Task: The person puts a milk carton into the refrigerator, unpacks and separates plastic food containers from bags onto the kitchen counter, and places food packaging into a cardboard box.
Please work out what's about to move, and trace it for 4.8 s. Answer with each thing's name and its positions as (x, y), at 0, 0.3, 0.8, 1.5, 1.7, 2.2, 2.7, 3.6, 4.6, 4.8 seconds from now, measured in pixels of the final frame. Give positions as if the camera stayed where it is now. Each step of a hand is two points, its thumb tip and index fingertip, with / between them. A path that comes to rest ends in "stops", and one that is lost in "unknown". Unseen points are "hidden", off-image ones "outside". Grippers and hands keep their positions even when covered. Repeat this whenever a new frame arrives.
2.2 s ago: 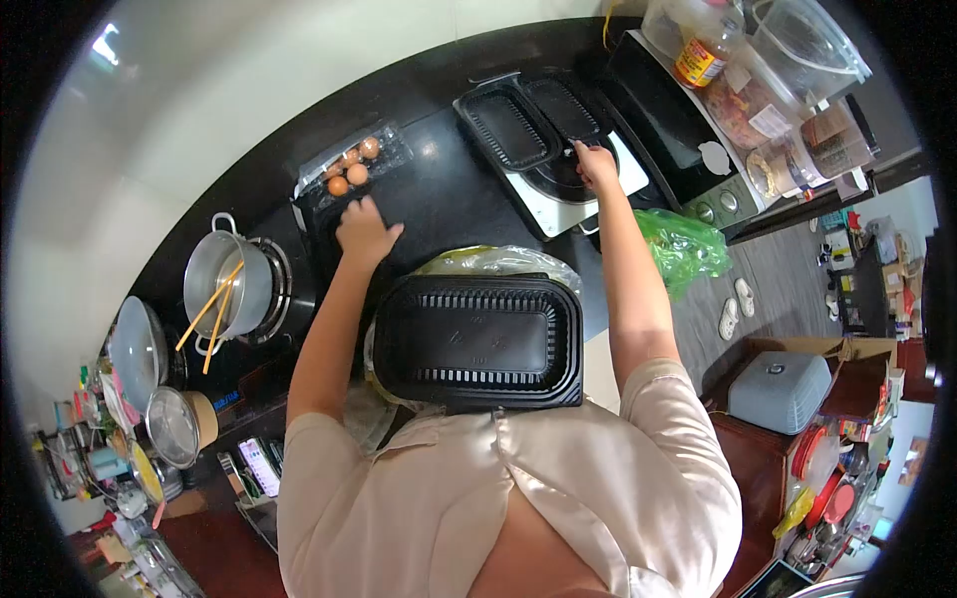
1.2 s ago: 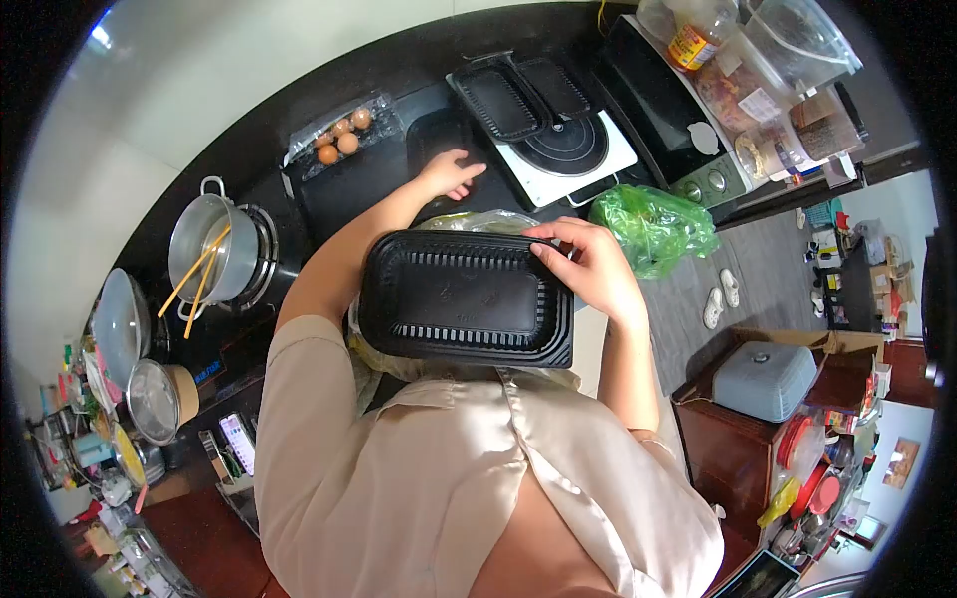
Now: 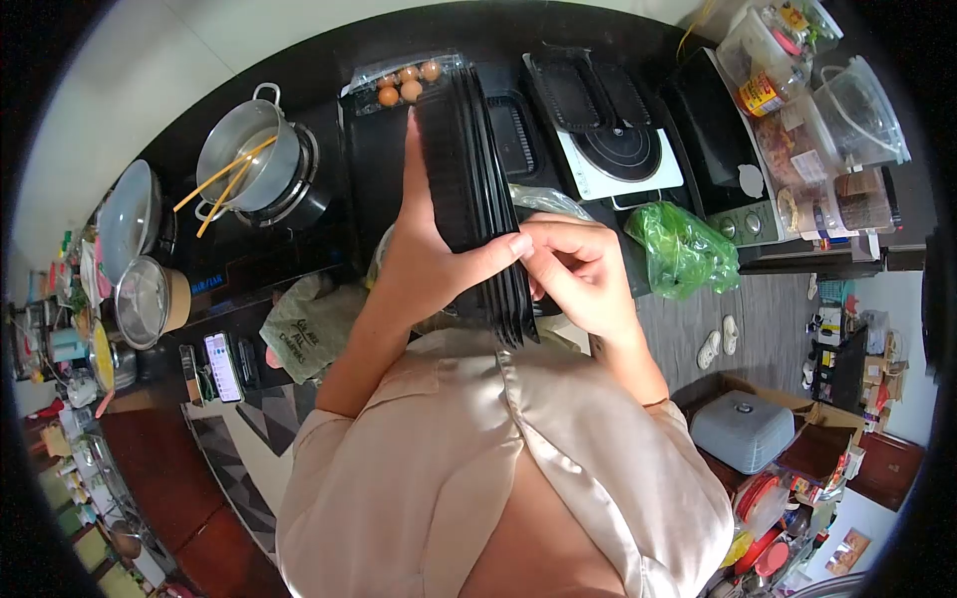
black plastic tray: hidden (544, 182) (627, 149) (635, 163) stops
black plastic tray: hidden hidden hidden hidden hidden (565, 173) (433, 128) (438, 138) stops
small stack of black plastic trays: (476, 202) (440, 202) (412, 218) (457, 224) (471, 212) (445, 224) (380, 268) (418, 220) (329, 310) (330, 298)
left hand: (519, 239)/(411, 117) (461, 217)/(377, 131) (382, 221)/(358, 153) (467, 215)/(416, 149) (499, 216)/(431, 140) (415, 226)/(393, 154) (312, 275)/(307, 229) (397, 223)/(346, 166) (257, 332)/(244, 297) (262, 317)/(248, 275)
right hand: (522, 247)/(504, 247) (588, 213)/(573, 211) (687, 187)/(691, 180) (568, 197)/(556, 193) (503, 257)/(504, 257) (635, 198)/(629, 208) (403, 138)/(418, 130) (417, 264)/(426, 264) (333, 166)/(354, 156) (326, 184)/(351, 183)

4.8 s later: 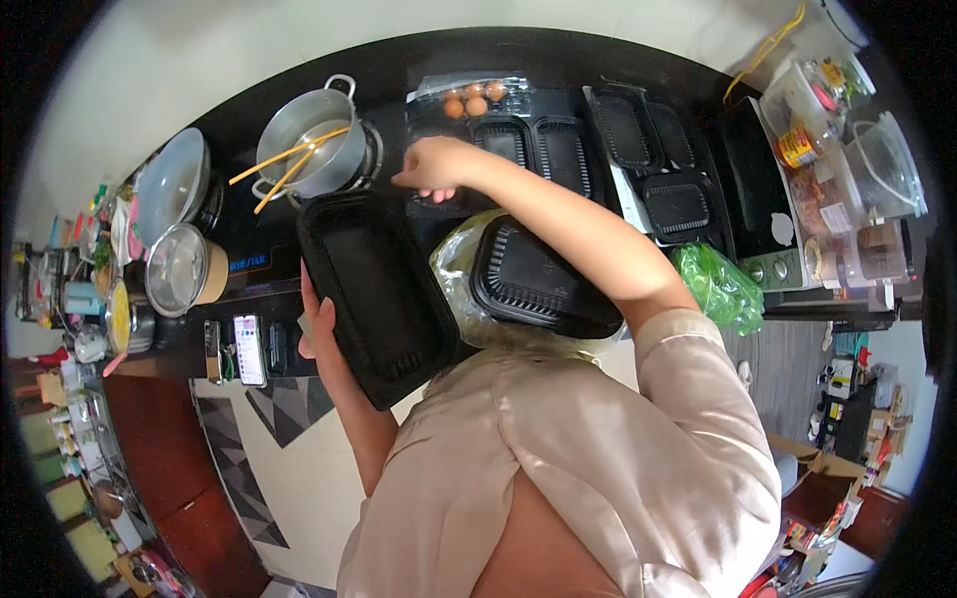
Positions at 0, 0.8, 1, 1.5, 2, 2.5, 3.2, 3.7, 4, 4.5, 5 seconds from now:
small stack of black plastic trays: (377, 296) (530, 203) (538, 201) (499, 234) hidden hidden hidden hidden hidden hidden (570, 286)
black plastic tray: hidden hidden hidden (669, 178) (628, 192) (599, 183) (591, 197) (561, 180) (570, 200) (620, 208) (736, 160)
left hand: (327, 301)/(310, 258) (553, 225)/(481, 138) (563, 231)/(490, 132) (435, 205)/(472, 169) (619, 246)/(598, 167) (601, 229)/(572, 176) (583, 202)/(565, 165) (562, 211)/(533, 159) (549, 239)/(526, 199) (511, 252)/(514, 238) (467, 248)/(468, 263)
right hand: (396, 184)/(419, 187) (570, 238)/(564, 237) (590, 237)/(586, 236) (718, 207)/(707, 199) (663, 237)/(658, 214) (645, 238)/(633, 211) (627, 314)/(632, 278) (605, 250)/(612, 246) (584, 272)/(587, 266) (664, 234)/(661, 235) (770, 215)/(766, 216)

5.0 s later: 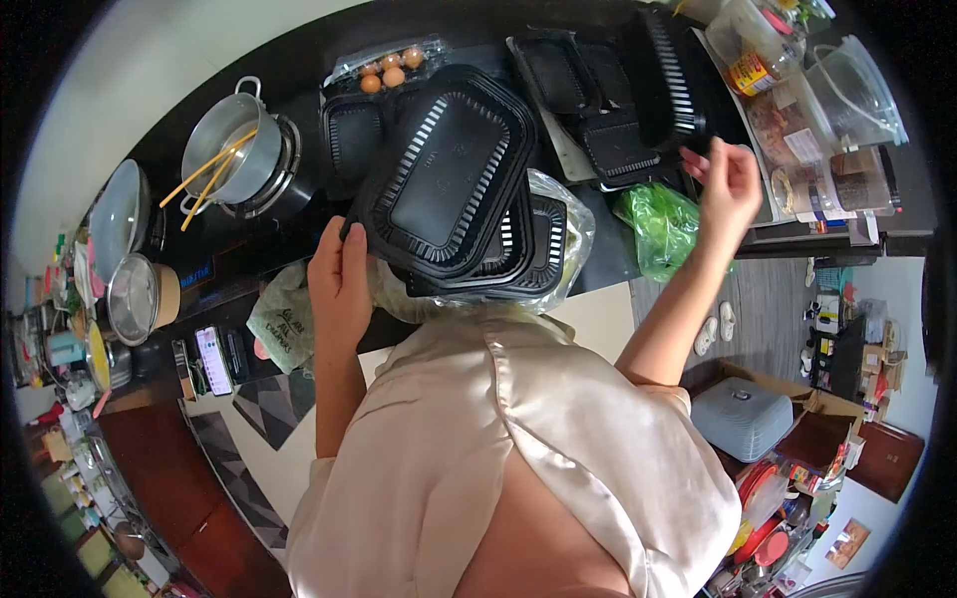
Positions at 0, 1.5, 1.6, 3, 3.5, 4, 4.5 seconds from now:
small stack of black plastic trays: (478, 247) (487, 209) (485, 192) (478, 75) (470, 67) (520, 75) (522, 101)
black plastic tray: (668, 82) (619, 118) (619, 118) (613, 115) (629, 92) (630, 88) (575, 94)
black plastic tray: (446, 167) (665, 92) (687, 103) hidden hidden hidden hidden
left hand: (357, 226)/(363, 241) (403, 201)/(394, 139) (399, 174)/(409, 117) (447, 75)/(451, 75) (454, 78)/(465, 87) (474, 79)/(501, 61) (504, 79)/(537, 92)
right hand: (717, 139)/(714, 141) (690, 157)/(692, 167) (700, 167)/(699, 175) (630, 92)/(653, 96) (651, 114)/(654, 124) (653, 117)/(649, 117) (544, 152)/(557, 142)

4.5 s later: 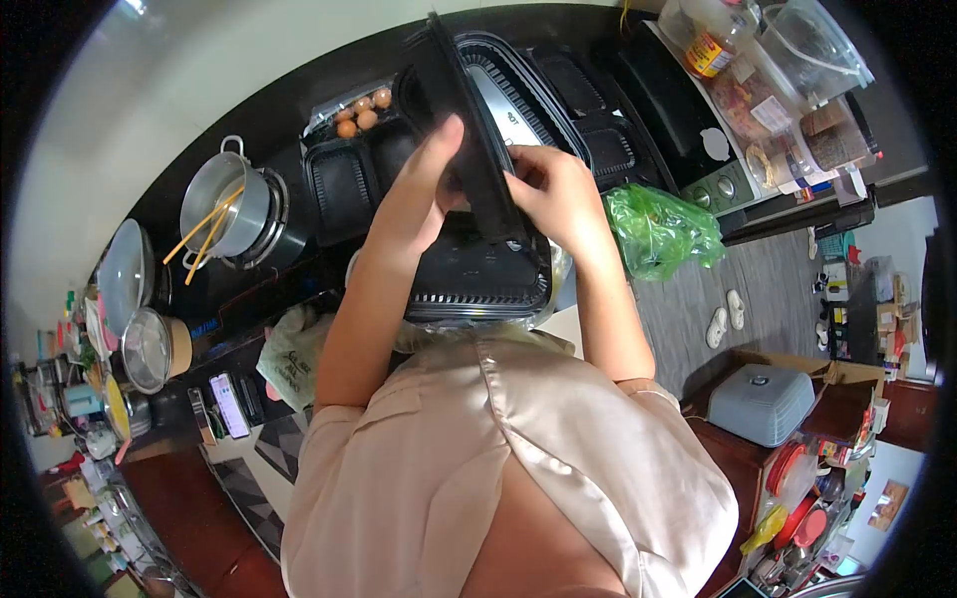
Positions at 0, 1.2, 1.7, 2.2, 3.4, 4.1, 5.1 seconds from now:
small stack of black plastic trays: (461, 132) (412, 144) (408, 152) (484, 150) hidden hidden hidden
black plastic tray: (523, 112) (523, 82) (577, 107) stops
tall stack of black plastic trays: (471, 274) (471, 274) (471, 274) (471, 274) (430, 276) (436, 290) (442, 333)
translucent yellowish plastic bag: (467, 284) (467, 284) (467, 284) (467, 284) (398, 301) (339, 337) (436, 237)
left hand: (441, 115)/(481, 118) (377, 130)/(387, 121) (378, 165)/(386, 126) (425, 156)/(400, 95) (364, 317)/(359, 315) (324, 310)/(333, 309) (414, 272)/(414, 266)
right hand: (498, 174)/(511, 162) (608, 121)/(614, 158) (584, 141)/(588, 128) (540, 143)/(551, 147) (478, 303)/(425, 235) (490, 322)/(447, 254) (478, 351)/(463, 287)

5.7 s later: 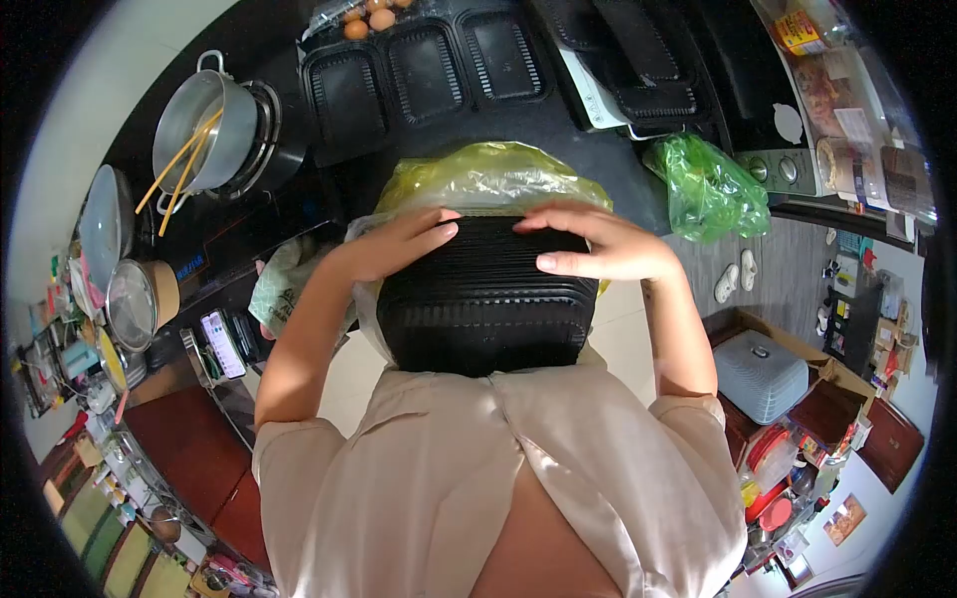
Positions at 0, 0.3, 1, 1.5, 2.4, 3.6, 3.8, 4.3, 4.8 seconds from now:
tall stack of black plastic trays: (486, 295) (493, 303) (658, 261) (674, 225) (663, 211) stops
translucent yellowish plastic bag: (486, 187) (486, 187) (486, 187) (486, 187) (462, 224) (453, 244) stops
stack of clear plastic lids: hidden hidden hidden (508, 251) (479, 224) (470, 214) (473, 210) (469, 212) (466, 218)
left hand: (452, 228)/(461, 221) (457, 263)/(443, 212) (447, 221)/(490, 211) (645, 159)/(636, 183) (399, 261)/(393, 228) (463, 228)/(456, 211) (473, 222)/(464, 202) (469, 214)/(456, 195) (449, 223)/(449, 219)
right hand: (541, 269)/(526, 228) (497, 271)/(512, 207) (707, 341)/(754, 290) (677, 251)/(712, 261) (474, 270)/(432, 205) (487, 231)/(482, 157) (489, 229)/(481, 154) (488, 219)/(477, 162) (485, 209)/(467, 176)

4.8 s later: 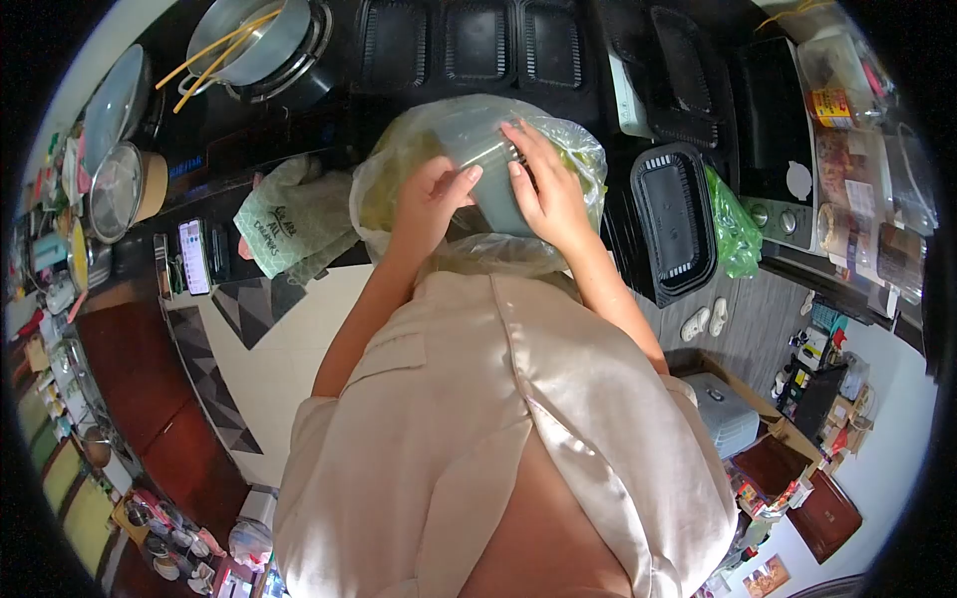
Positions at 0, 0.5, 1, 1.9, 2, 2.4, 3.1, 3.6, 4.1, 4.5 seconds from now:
stack of clear plastic lids: (490, 172) (492, 171) (498, 177) (502, 173) (503, 172) (499, 166) (508, 175) (535, 190) stops
clear plastic lid: hidden hidden hidden hidden hidden hidden hidden (484, 73) (534, 33) outside
clear plastic lid: hidden hidden hidden hidden hidden hidden hidden (571, 132) (611, 143) (642, 99)
left hand: (475, 171)/(473, 169) (437, 162)/(434, 151) (478, 166)/(484, 171) (467, 159)/(475, 168) (466, 160)/(474, 167) (468, 160)/(470, 169) (443, 156)/(451, 162) (523, 181)/(520, 158) (525, 102)/(536, 90) outside
right hand: (515, 166)/(507, 130) (521, 152)/(520, 125) (521, 150)/(525, 126) (494, 158)/(523, 120) (495, 157)/(524, 120) (484, 167)/(499, 113) (527, 144)/(525, 106) (611, 111)/(578, 90) (680, 129)/(637, 95) (705, 155)/(690, 133)

